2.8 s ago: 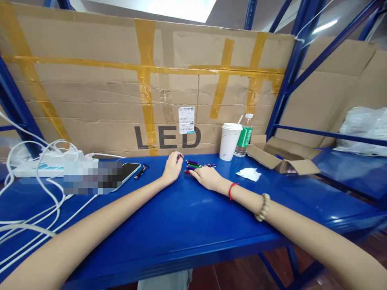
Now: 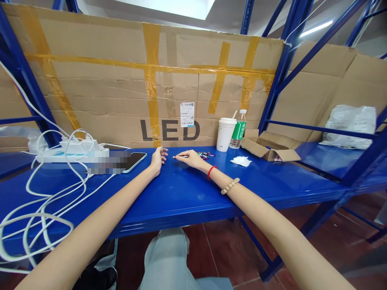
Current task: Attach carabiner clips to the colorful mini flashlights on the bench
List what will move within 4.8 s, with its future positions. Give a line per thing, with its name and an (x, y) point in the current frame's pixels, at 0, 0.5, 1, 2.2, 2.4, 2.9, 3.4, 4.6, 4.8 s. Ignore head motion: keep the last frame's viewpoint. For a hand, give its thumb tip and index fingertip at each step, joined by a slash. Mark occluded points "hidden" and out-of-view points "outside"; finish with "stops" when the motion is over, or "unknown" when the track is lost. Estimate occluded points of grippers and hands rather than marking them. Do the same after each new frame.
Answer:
right hand: (176, 157)/(173, 158) (175, 157)/(173, 158) (175, 157)/(173, 158) (175, 160)/(173, 159) (175, 159)/(173, 159) (175, 160)/(173, 159) (175, 158)/(174, 161) (180, 163)/(185, 161) (185, 163)/(190, 161)

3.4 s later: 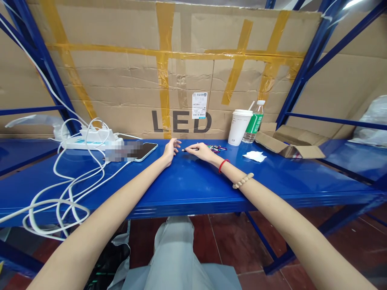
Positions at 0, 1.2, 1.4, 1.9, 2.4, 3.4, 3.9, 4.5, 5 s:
bunch of colorful mini flashlights: (214, 148) (214, 148) (214, 148) (204, 148) (203, 148) (187, 154) (187, 154) (189, 154) (190, 158)
right hand: (186, 149)/(185, 152) (191, 155)/(195, 153) (196, 155)/(201, 153) (195, 152)/(202, 138) (196, 150)/(202, 142) (182, 159)/(182, 147) (182, 159)/(183, 147) (186, 158)/(185, 148) (190, 151)/(195, 146)

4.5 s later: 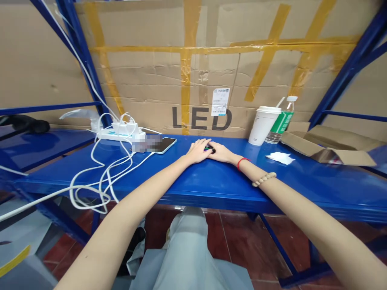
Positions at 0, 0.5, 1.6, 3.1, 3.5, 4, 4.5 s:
bunch of colorful mini flashlights: (209, 150) (210, 153) (207, 151) (208, 151) (205, 150) (201, 148) (200, 148)
left hand: (211, 149)/(212, 140) (212, 147)/(210, 142) (215, 155)/(203, 140) (214, 156)/(209, 146) (213, 153)/(206, 145) (209, 150)/(201, 144) (209, 151)/(204, 146)
right hand: (204, 154)/(203, 144) (209, 147)/(213, 143) (215, 140)/(211, 138) (212, 147)/(208, 146) (210, 146)/(208, 147) stops

